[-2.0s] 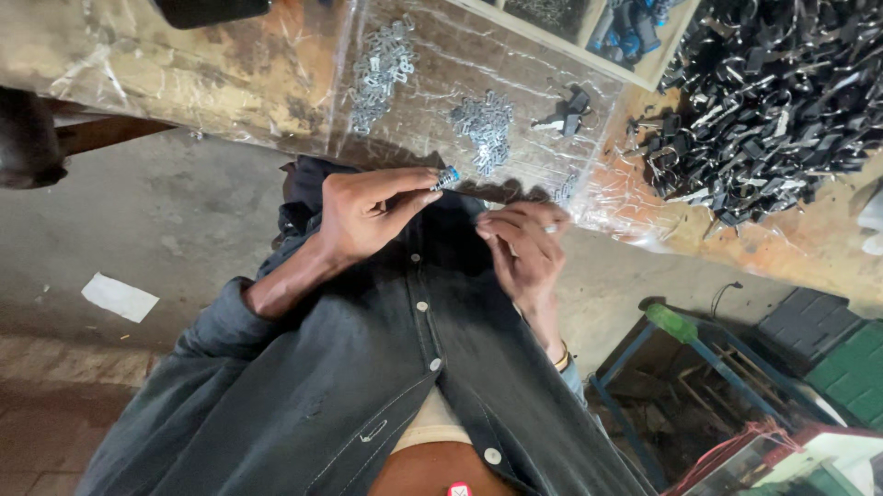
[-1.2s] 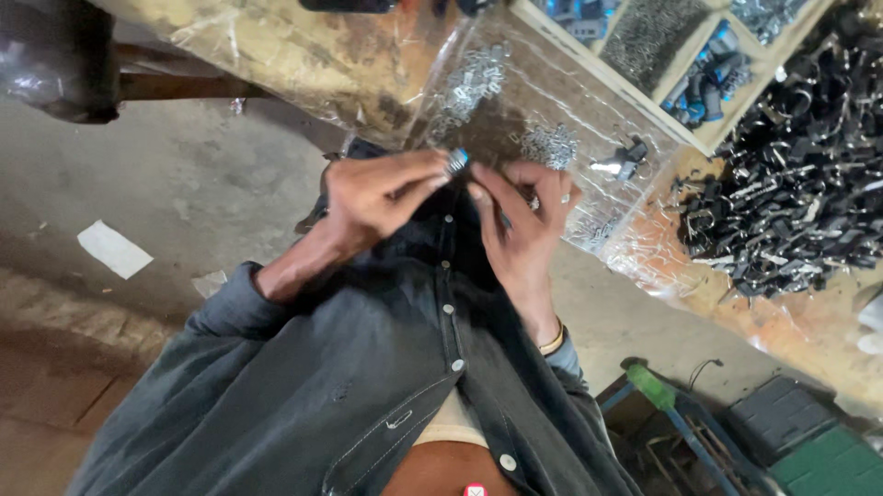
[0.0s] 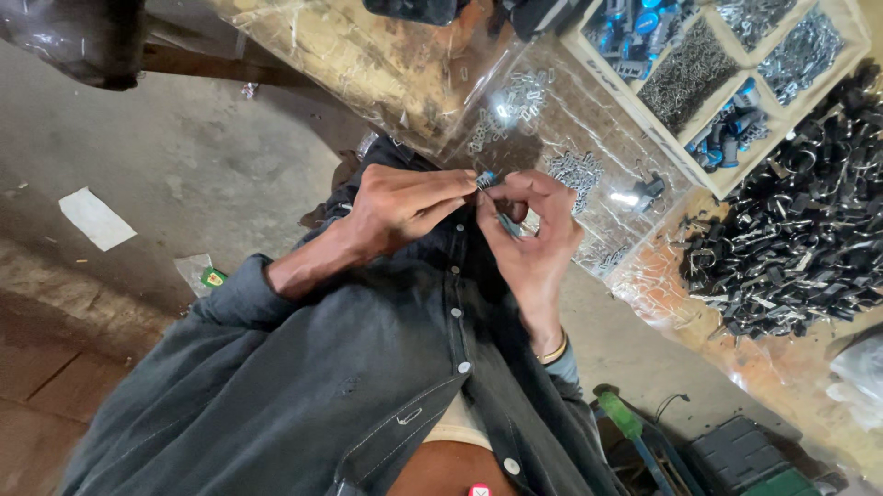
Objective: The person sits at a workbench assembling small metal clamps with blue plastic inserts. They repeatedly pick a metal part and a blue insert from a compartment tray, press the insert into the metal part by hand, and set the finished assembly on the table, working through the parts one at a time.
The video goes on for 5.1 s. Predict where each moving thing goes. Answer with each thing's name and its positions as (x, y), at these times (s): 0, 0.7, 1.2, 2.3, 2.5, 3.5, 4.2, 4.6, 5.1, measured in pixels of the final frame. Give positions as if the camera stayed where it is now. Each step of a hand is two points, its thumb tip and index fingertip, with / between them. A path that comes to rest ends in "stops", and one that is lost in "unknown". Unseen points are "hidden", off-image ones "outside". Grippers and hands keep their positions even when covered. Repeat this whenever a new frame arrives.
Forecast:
metal lock cylinder with blue cap: (486, 180) (444, 154) (411, 128) (489, 176) (491, 183) (537, 228) hidden hidden hidden
bunch of black-headed keys: (643, 193) (643, 193) (643, 193) (643, 193) (643, 193) (594, 249) (789, 277) hidden hidden
left hand: (461, 201)/(466, 184) (430, 172)/(428, 153) (400, 146)/(394, 121) (465, 194)/(471, 177) (466, 201)/(473, 188) (523, 229)/(541, 217) (490, 285)/(508, 262) (524, 253)/(547, 233) (684, 163)/(711, 150)
right hand: (485, 202)/(519, 180) (457, 162)/(467, 140) (447, 174)/(451, 156) (494, 192)/(522, 163) (488, 196)/(525, 165) (594, 256)/(606, 241) (810, 260)/(824, 240) (710, 215)/(725, 209) (680, 266)/(686, 283)

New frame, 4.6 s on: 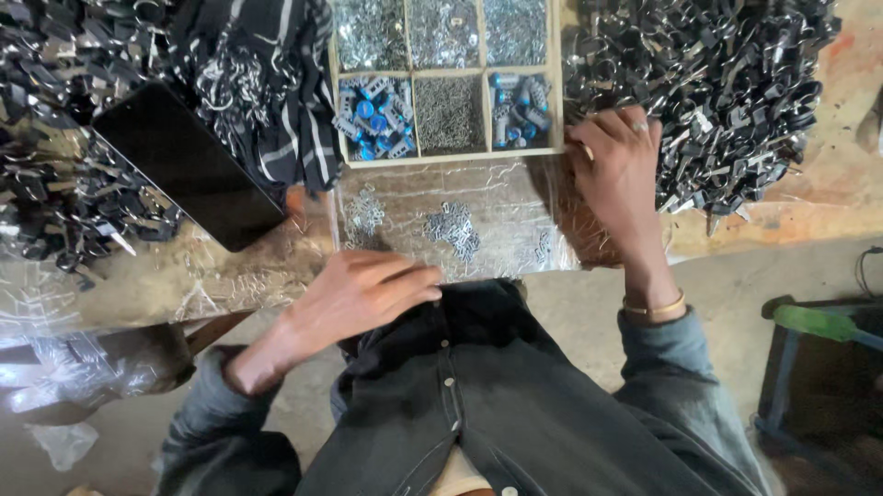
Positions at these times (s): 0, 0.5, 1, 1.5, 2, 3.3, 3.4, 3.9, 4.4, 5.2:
bunch of black-headed keys: hidden (583, 195) (520, 179) (527, 175) stops
left hand: (431, 300)/(433, 274) (491, 144)/(499, 121) (513, 134)/(502, 115) (418, 118)/(418, 91) (416, 118)/(413, 88) (420, 112)/(409, 94) (420, 112)/(409, 94) (421, 113)/(412, 97) (421, 113)/(409, 99) (414, 108)/(408, 94)
right hand: (574, 146)/(576, 134) (584, 201)/(604, 209) (525, 192)/(530, 172) (435, 137)/(441, 123) (447, 106)/(449, 92) (429, 91)/(422, 80) (426, 94)/(419, 82) (437, 102)/(428, 92) (430, 105)/(419, 95) (423, 102)/(416, 90)

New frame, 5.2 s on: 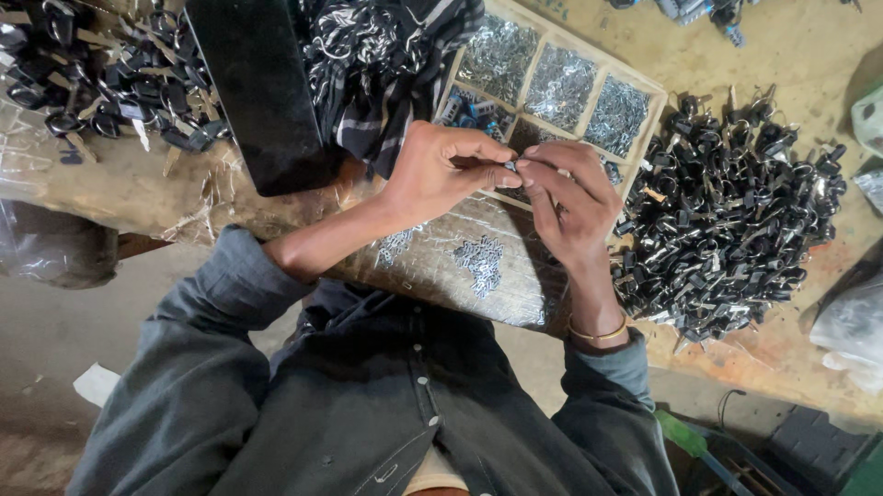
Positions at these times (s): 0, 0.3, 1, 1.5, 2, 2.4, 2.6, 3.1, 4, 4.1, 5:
right hand: (523, 173)/(527, 164) (524, 172)/(528, 163) (530, 169)/(532, 159) (536, 160)/(541, 153) (536, 163)/(538, 153) (534, 169)/(537, 156) (548, 162)/(552, 151) (540, 162)/(535, 141) (534, 161)/(542, 154) (534, 163)/(540, 155) (556, 269)/(562, 256)

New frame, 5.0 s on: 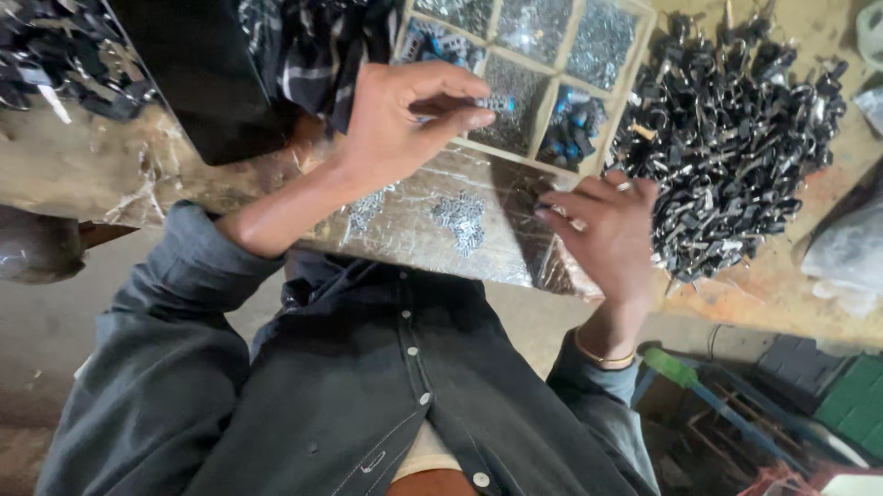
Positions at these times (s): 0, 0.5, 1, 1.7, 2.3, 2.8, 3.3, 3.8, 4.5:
metal lock cylinder with blue cap: (495, 103) (441, 168) (325, 223) (431, 263) (431, 270) (426, 268) (420, 264) (424, 259) (390, 247)
left hand: (483, 114)/(484, 90) (427, 179)/(425, 156) (319, 239)/(309, 216) (421, 276)/(420, 259) (423, 284)/(421, 268) (416, 280)/(416, 261) (414, 278)/(409, 260) (415, 272)/(412, 254) (383, 265)/(379, 245)
right hand: (542, 215)/(547, 201) (449, 285)/(480, 303) (395, 279)/(390, 263) (453, 274)/(470, 263) (443, 285)/(450, 276) (483, 291)/(500, 278) (485, 293)/(493, 289) (437, 274)/(443, 263) (420, 282)/(416, 266)

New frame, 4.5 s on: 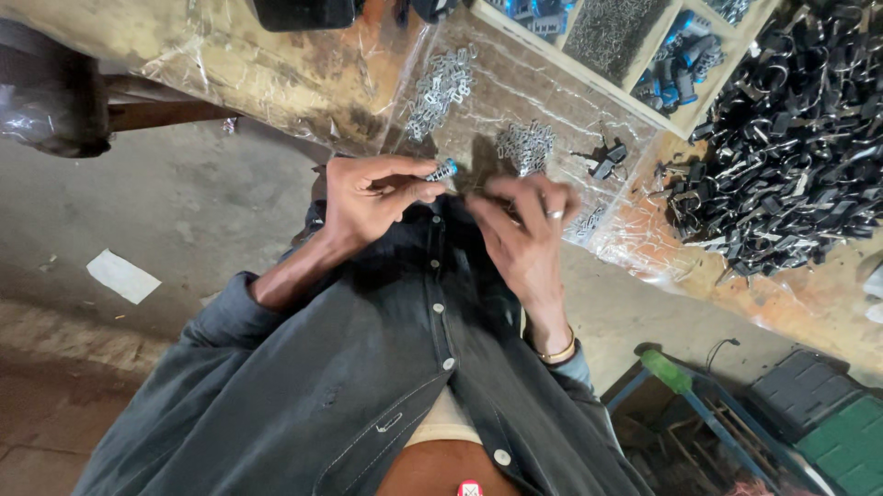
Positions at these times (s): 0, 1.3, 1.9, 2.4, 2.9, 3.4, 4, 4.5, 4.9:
metal lock cylinder with blue cap: (443, 171) (392, 157) (447, 179) (456, 181) (457, 180) (459, 180) (465, 187) (503, 244) (486, 211)
left hand: (432, 189)/(431, 167) (390, 174)/(381, 153) (440, 198)/(432, 175) (439, 199)/(437, 186) (441, 201)/(439, 185) (442, 201)/(440, 186) (455, 207)/(448, 185) (482, 254)/(485, 236) (473, 222)/(474, 201)
right hand: (472, 213)/(475, 192) (423, 191)/(427, 161) (468, 201)/(467, 186) (460, 200)/(468, 189) (466, 196)/(474, 190) (464, 195)/(474, 191) (483, 201)/(501, 179) (550, 251)/(552, 245) (543, 252)/(588, 232)

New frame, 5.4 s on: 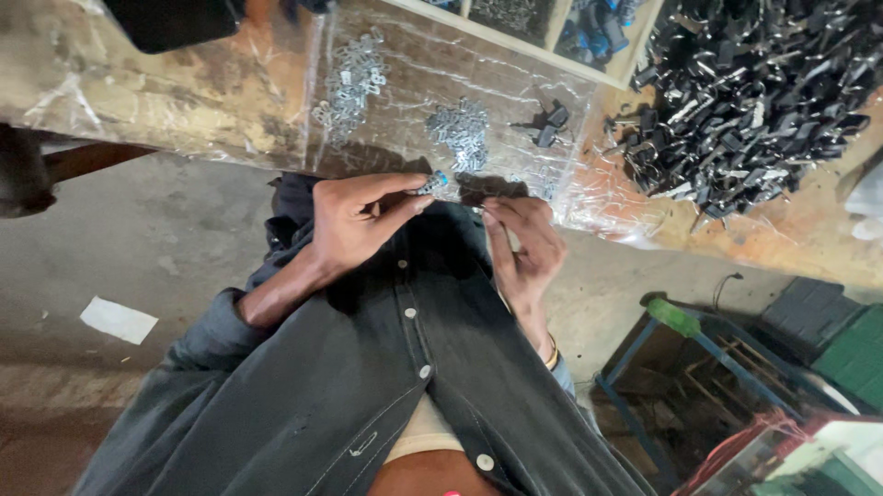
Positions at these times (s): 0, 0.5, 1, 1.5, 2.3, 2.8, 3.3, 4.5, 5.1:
metal lock cylinder with blue cap: (433, 183) (438, 180) (429, 182) (428, 178) (429, 175) (430, 174) (432, 176) (417, 182) (418, 199)
bunch of black-headed keys: (546, 124) (546, 124) (546, 124) (546, 124) (546, 124) (546, 124) (546, 124) (488, 203) (444, 199)
left hand: (421, 200)/(418, 177) (416, 203)/(422, 183) (417, 202)/(413, 179) (416, 197)/(413, 178) (405, 193)/(408, 179) (408, 194)/(409, 180) (412, 198)/(409, 183) (404, 181)/(417, 158) (417, 205)/(420, 179)
right hand: (488, 218)/(493, 211) (443, 202)/(459, 190) (488, 212)/(493, 203) (441, 198)/(468, 181) (427, 198)/(436, 190) (438, 197)/(445, 190) (431, 195)/(439, 191) (486, 215)/(502, 198) (439, 205)/(459, 201)

